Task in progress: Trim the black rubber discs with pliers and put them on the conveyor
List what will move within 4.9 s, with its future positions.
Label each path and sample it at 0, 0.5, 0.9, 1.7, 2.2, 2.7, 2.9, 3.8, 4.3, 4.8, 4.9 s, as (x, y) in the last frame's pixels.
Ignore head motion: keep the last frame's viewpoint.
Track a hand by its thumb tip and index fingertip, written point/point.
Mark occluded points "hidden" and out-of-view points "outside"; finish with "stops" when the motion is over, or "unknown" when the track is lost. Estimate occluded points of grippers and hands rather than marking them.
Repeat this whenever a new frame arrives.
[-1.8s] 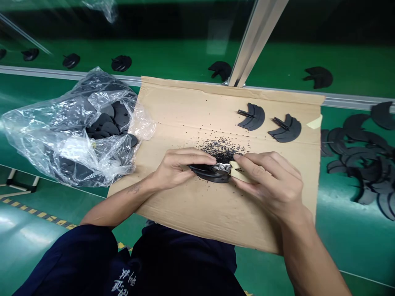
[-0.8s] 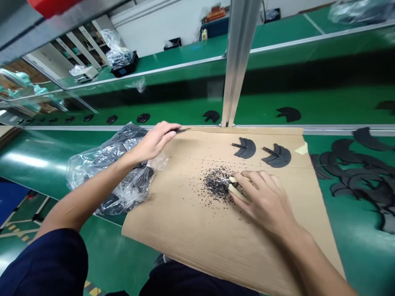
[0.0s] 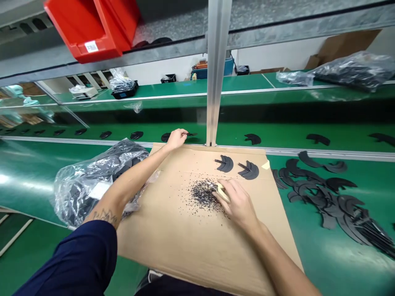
yellow-handled cutting pliers: (220, 192) (213, 195) (221, 185) (226, 189) (223, 191) (220, 195) (217, 200) (212, 203) stops
black crescent piece with stem: (190, 134) (194, 202) (204, 193) (208, 193) (205, 194) (205, 197) (203, 198) (199, 201) (198, 202) stops
small flat black rubber disc: hidden hidden (135, 165) (196, 189) (194, 191) (194, 197) (193, 198) (190, 199) (190, 200) (187, 204) (187, 206)
left hand: (187, 136)/(189, 135) (171, 187)/(174, 190) (131, 159)/(137, 159) (199, 189)/(198, 178) (198, 191)/(198, 181) (200, 198)/(202, 194) (201, 200)/(202, 192) (198, 202)/(201, 194) (199, 202)/(201, 195) (194, 195)/(198, 199) (196, 197)/(197, 201)
right hand: (215, 191)/(214, 182) (198, 197)/(203, 191) (204, 189)/(212, 184) (209, 189)/(216, 189) (206, 191)/(212, 192) (205, 195)/(209, 190) (206, 198)/(207, 195) (202, 203)/(201, 200) (202, 203)/(201, 201) (199, 202)/(201, 200) (198, 204)/(201, 200)

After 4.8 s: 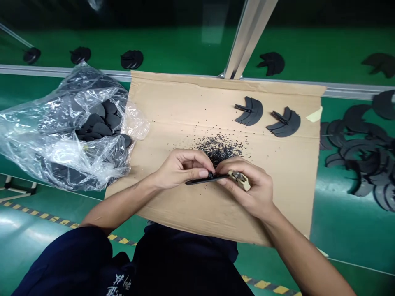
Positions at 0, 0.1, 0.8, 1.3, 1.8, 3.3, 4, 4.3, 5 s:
yellow-handled cutting pliers: (239, 179) (239, 179) (237, 168) (236, 168) (238, 169) (242, 168) (236, 171) stops
black crescent piece with stem: (213, 178) (213, 179) (211, 167) (210, 165) (212, 167) (218, 171) (219, 175) stops
small flat black rubber disc: (197, 180) (198, 183) (196, 168) (198, 165) (197, 167) (203, 167) (204, 172) stops
left hand: (210, 171)/(213, 170) (212, 174)/(212, 174) (215, 173)/(219, 159) (211, 169)/(221, 158) (213, 172)/(220, 161) (202, 163)/(218, 161) (207, 170)/(220, 164) stops
right hand: (216, 179)/(219, 175) (215, 182)/(219, 174) (222, 167)/(224, 158) (232, 162)/(230, 156) (238, 159)/(235, 161) (245, 157)/(238, 158) (237, 158)/(235, 160) (234, 161)/(232, 164) (235, 159)/(233, 159)

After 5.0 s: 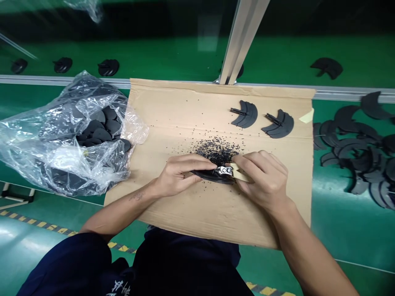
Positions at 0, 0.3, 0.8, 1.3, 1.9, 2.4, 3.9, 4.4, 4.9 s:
yellow-handled cutting pliers: (235, 172) (235, 172) (236, 171) (236, 165) (235, 166) (235, 183) (249, 159) (251, 162) (248, 164)
black crescent piece with stem: (217, 176) (217, 176) (213, 175) (177, 40) (153, 46) stops
black crescent piece with stem: (240, 71) (240, 71) (240, 71) (226, 69) (218, 68) (216, 163) (224, 168) (223, 170) (221, 168)
small flat black rubber disc: (202, 173) (202, 173) (201, 172) (166, 39) (141, 49) stops
small flat black rubber disc: hidden hidden hidden hidden hidden hidden (140, 123) (209, 164) (207, 165)
left hand: (204, 170)/(218, 166) (206, 173)/(218, 168) (208, 177)/(217, 167) (169, 58)/(173, 54) (226, 60)/(222, 55) (202, 157)/(210, 160) (132, 122)/(130, 119) (211, 160)/(218, 141) (212, 160)/(202, 158)
right hand: (232, 160)/(231, 160) (233, 161)/(233, 159) (236, 162)/(230, 163) (243, 162)/(237, 160) (241, 162)/(235, 158) (234, 174)/(224, 168) (228, 157)/(232, 159) (232, 163)/(234, 163) (226, 161)/(230, 163)

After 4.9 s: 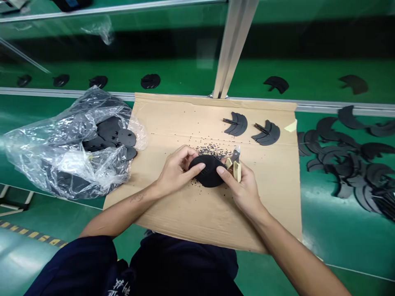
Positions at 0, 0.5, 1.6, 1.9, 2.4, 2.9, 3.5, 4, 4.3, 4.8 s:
yellow-handled cutting pliers: (235, 166) (232, 168) (230, 172) (232, 177) (227, 182) (227, 181) (224, 186) (225, 186) (227, 176) (223, 173)
black crescent piece with stem: (213, 171) (210, 171) (211, 175) (208, 171) (203, 177) (203, 176) (203, 177) (201, 187) (204, 170) (201, 171)
small flat black rubber disc: (199, 168) (196, 167) (198, 173) (194, 170) (189, 176) (190, 175) (191, 176) (189, 192) (190, 172) (190, 172)
left hand: (204, 163)/(195, 162) (201, 163)/(193, 161) (205, 173)/(207, 163) (206, 173)/(208, 162) (203, 178)/(206, 169) (203, 179)/(205, 170) (204, 185)/(208, 171) (201, 180)/(205, 183) (206, 178)/(208, 165) (203, 177)/(209, 166)
right hand: (215, 164)/(220, 166) (213, 165)/(218, 166) (209, 170)/(215, 170) (211, 171)/(215, 172) (211, 177)/(210, 176) (209, 177)/(209, 177) (210, 179)/(208, 177) (209, 180)/(208, 181) (216, 172)/(213, 166) (221, 168)/(215, 164)

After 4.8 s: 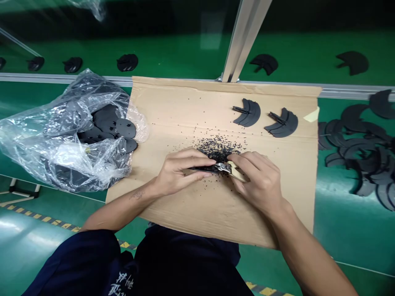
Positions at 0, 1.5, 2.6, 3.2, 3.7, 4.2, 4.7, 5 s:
yellow-handled cutting pliers: (233, 169) (223, 188) (237, 173) (234, 175) (239, 163) (230, 165) (230, 167) (234, 168)
black crescent piece with stem: (210, 168) (213, 168) (219, 176) (217, 178) (209, 164) (180, 65) (162, 61) (162, 61)
black crescent piece with stem: (265, 63) (265, 63) (265, 63) (265, 63) (265, 63) (265, 63) (265, 63) (205, 42)
small flat black rubber disc: (197, 168) (203, 166) (205, 173) (205, 175) (193, 163) (173, 66) (154, 63) (154, 63)
left hand: (212, 174)/(219, 162) (201, 163)/(215, 160) (202, 172)/(220, 168) (205, 174)/(220, 168) (202, 165)/(210, 159) (183, 63)/(184, 57) (237, 56)/(232, 51) (183, 62)/(179, 69)
right hand: (232, 163)/(225, 159) (223, 176)/(217, 175) (237, 162)/(233, 159) (234, 164)/(228, 166) (247, 158)/(241, 156) (237, 164)/(233, 161) (236, 167)/(234, 163) (239, 165)/(232, 157)

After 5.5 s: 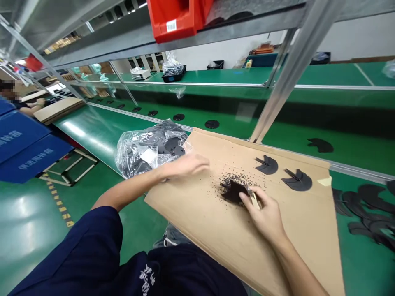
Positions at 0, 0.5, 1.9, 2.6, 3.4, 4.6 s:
yellow-handled cutting pliers: (253, 199) (267, 195) (260, 198) (262, 194) (251, 199) (252, 198)
black crescent piece with stem: (235, 192) (249, 197) (246, 185) (244, 185) (233, 187) (234, 191)
small flat black rubber disc: (179, 150) (193, 150) (228, 183) (229, 182) (221, 186) (222, 195)
left hand: (205, 167)/(203, 170) (194, 148)/(198, 146) (234, 183)/(234, 173) (237, 179)/(239, 177) (235, 190)/(237, 183) (232, 185)/(237, 191)
right hand: (241, 191)/(244, 192) (249, 188)/(259, 196) (246, 189)/(250, 196) (246, 185)/(249, 185) (239, 192)/(238, 190) (237, 193)/(237, 190)

